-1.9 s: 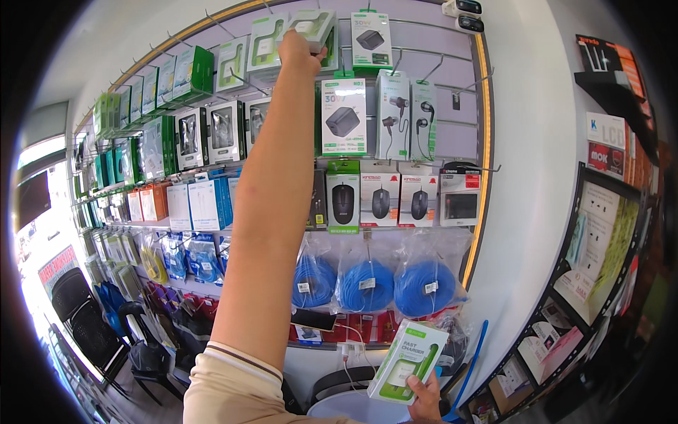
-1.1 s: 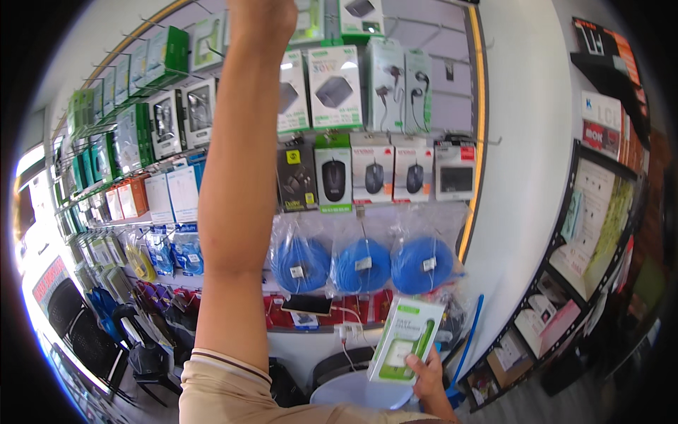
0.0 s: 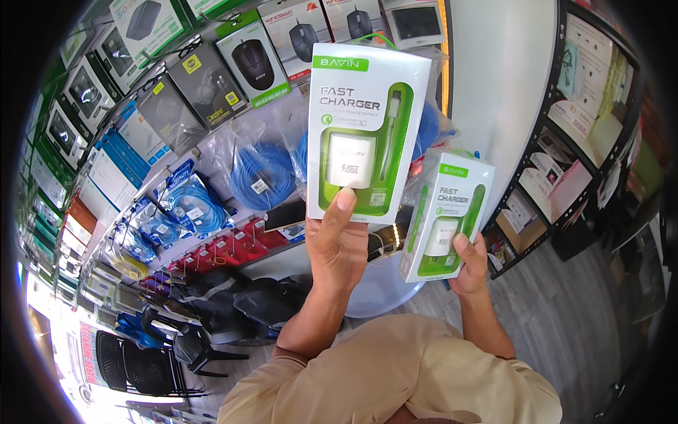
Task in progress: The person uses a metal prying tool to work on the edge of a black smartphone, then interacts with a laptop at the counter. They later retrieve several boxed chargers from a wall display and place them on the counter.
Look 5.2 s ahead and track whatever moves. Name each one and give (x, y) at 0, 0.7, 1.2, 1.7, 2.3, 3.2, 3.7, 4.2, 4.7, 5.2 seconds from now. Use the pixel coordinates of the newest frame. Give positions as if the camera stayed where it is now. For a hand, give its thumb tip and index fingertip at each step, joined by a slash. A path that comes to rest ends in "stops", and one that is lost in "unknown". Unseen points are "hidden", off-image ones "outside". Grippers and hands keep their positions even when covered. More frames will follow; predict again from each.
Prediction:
white and green Bavin fast charger box: (447, 217) (455, 192) (440, 180) (467, 197) (446, 193) (431, 205) (379, 202) (365, 214) (428, 198) (466, 202)
white and green Bavin fast charger box: (364, 134) (407, 163) (407, 161) (442, 174) (420, 174) (407, 185) (348, 187) (331, 198) (398, 180) (441, 184)
left hand: (344, 197)/(343, 157) (403, 213)/(388, 201) unknown
right hand: (457, 239)/(444, 211) (469, 208)/(442, 175) (462, 192)/(434, 165) (487, 210)/(464, 182) (465, 206)/(437, 190) (450, 221)/(425, 201) (397, 212)/(372, 189) (384, 222)/(359, 200) (447, 207)/(421, 185) (485, 212)/(462, 192)

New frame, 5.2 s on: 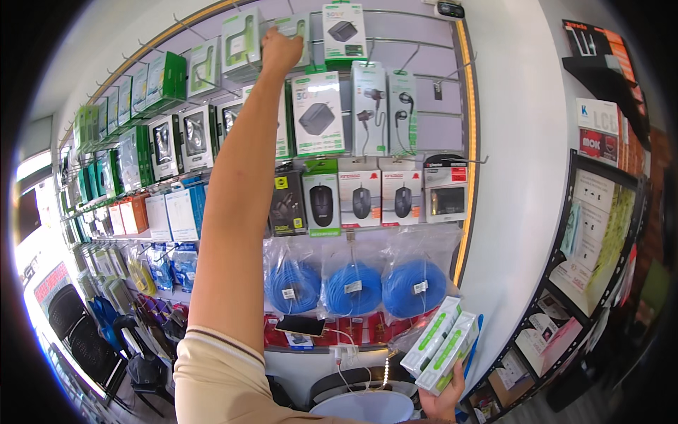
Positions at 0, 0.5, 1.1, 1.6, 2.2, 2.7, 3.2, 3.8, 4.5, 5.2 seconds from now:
white and green Bavin fast charger box: (448, 352) (474, 350) (438, 341) (426, 349) (411, 359) (412, 355) (382, 355) (385, 356) (405, 348) (402, 354)
white and green Bavin fast charger box: (431, 335) (459, 332) (421, 326) (407, 335) (390, 345) (388, 335) (370, 325) (369, 322) (374, 329) (376, 336)
white and green Bavin fast charger box: (293, 39) (289, 26) (307, 129) (338, 275) (334, 311) (332, 336) (340, 337) (338, 332) (233, 85) (275, 7)
left hand: (304, 36)/(273, 28) (314, 44)/(259, 34) outside (329, 294)/(322, 269) (321, 319)/(318, 309) (326, 338)/(312, 308) (345, 353)/(349, 335) (347, 355)/(349, 336) (216, 83)/(218, 45) outside
right hand: (462, 361)/(448, 344) (481, 361)/(469, 347) (453, 349)/(438, 333) unknown

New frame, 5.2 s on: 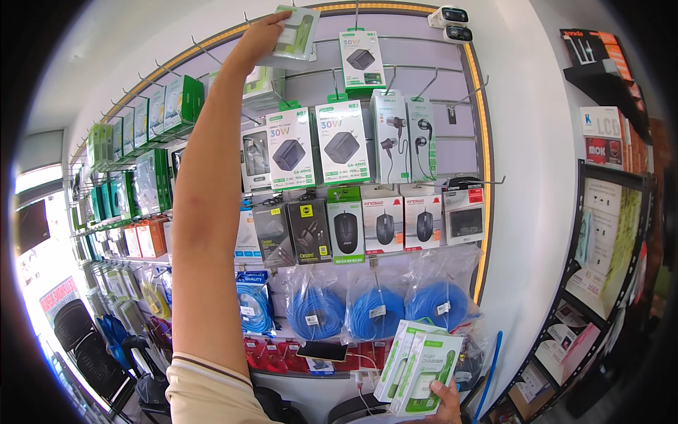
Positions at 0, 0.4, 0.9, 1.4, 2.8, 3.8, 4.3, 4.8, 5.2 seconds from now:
white and green Bavin fast charger box: (427, 374) (421, 374) (420, 374) (425, 369) (396, 371) (410, 365) (435, 364) (443, 362) (418, 341)
white and green Bavin fast charger box: (400, 358) (394, 359) (392, 360) (396, 356) (365, 358) (386, 340) (410, 341) (420, 338) (428, 302)
white and green Bavin fast charger box: (293, 34) (290, 24) (276, 22) (271, 28) (347, 330) (309, 21) (301, 28) (305, 63) (305, 63)
left hand: (282, 24)/(294, 14) (275, 15)/(290, 1) (256, 14)/(277, 8) (260, 8)/(272, 5) (337, 334)/(333, 315) outside outside/(292, 1) (304, 13)/(297, 9) (400, 311)/(424, 291)
right hand: (432, 383)/(424, 371) (427, 381)/(421, 369) (427, 383)/(421, 371) (433, 377)/(424, 365) (392, 394)/(382, 359) (410, 379)/(399, 353) (434, 379)/(424, 352) (444, 378)/(436, 352) (412, 365)/(443, 329)

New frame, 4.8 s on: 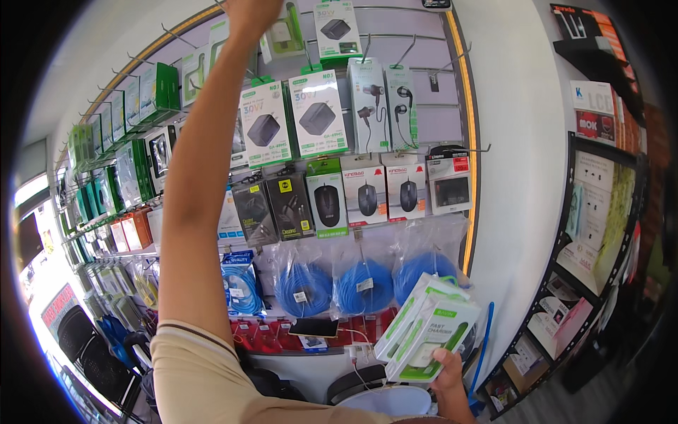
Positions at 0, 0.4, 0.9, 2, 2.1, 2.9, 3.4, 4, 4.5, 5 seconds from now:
white and green Bavin fast charger box: (433, 339) (407, 318) (408, 291) (424, 295) (421, 296) (423, 314) (429, 309) (397, 298) (386, 298) (386, 293)
white and green Bavin fast charger box: (408, 315) (415, 282) (323, 232) outside outside (269, 9) (250, 7) (227, 7) (248, 11) (282, 31)
left hand: outside (387, 292)/(412, 269) (334, 164)/(340, 161) outside outside outside outside outside outside outside
right hand: (435, 356)/(426, 328) (402, 344)/(432, 306) (400, 318)/(424, 280) (432, 303)/(436, 283) (429, 304)/(432, 284) (429, 325)/(433, 303) (439, 318)/(438, 297) (403, 305)/(407, 286) (391, 305)/(395, 289) (387, 310)/(385, 287)

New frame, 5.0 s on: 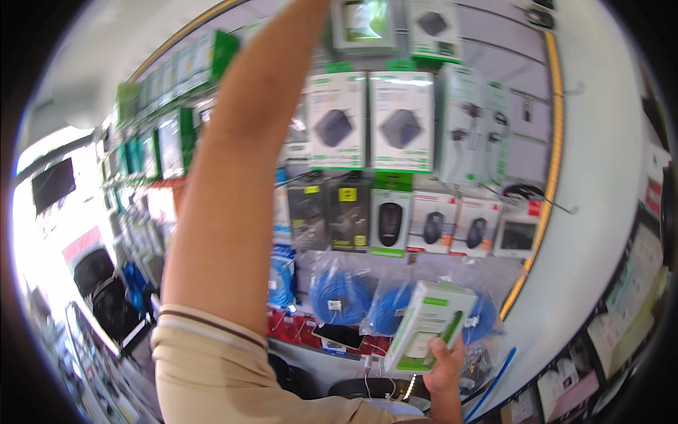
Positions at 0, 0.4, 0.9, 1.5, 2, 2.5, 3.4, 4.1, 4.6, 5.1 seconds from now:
white and green Bavin fast charger box: (429, 328) (440, 306) (349, 340) (318, 280) (365, 5) outside (362, 22) (362, 22) (362, 22) hidden
white and green Bavin fast charger box: (363, 21) (341, 30) (341, 30) (341, 30) (341, 30) (341, 30) hidden hidden hidden hidden
white and green box picturing a black charger: (433, 26) (433, 26) (433, 26) (433, 26) (433, 26) (433, 26) (433, 26) (436, 19) (419, 36) (172, 167)
left hand: outside (436, 138)/(420, 134) (327, 342)/(322, 326) (254, 255)/(287, 244) outside outside (294, 36)/(295, 24) (226, 116)/(235, 90) (259, 361)/(254, 340) outside
right hand: (425, 350)/(429, 323) (448, 326)/(456, 296) (357, 347)/(378, 306) (300, 291)/(285, 247) outside outside outside (420, 39)/(464, 6) outside (155, 133)/(106, 148)

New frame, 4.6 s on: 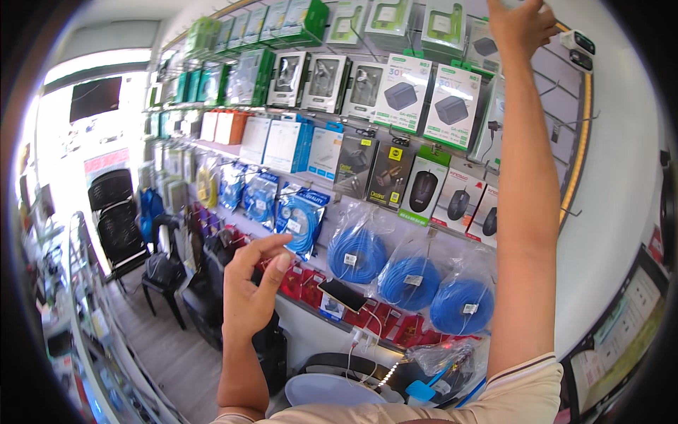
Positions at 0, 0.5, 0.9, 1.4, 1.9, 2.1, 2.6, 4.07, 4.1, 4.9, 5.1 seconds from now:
white and green box picturing a black charger: (485, 46) (327, 40) (109, 423) hidden hidden hidden hidden hidden hidden hidden hidden
left hand: (284, 257)/(284, 239) (261, 421)/(250, 399) unknown
right hand: outside (344, 11)/(288, 4) (122, 416)/(111, 403) unknown

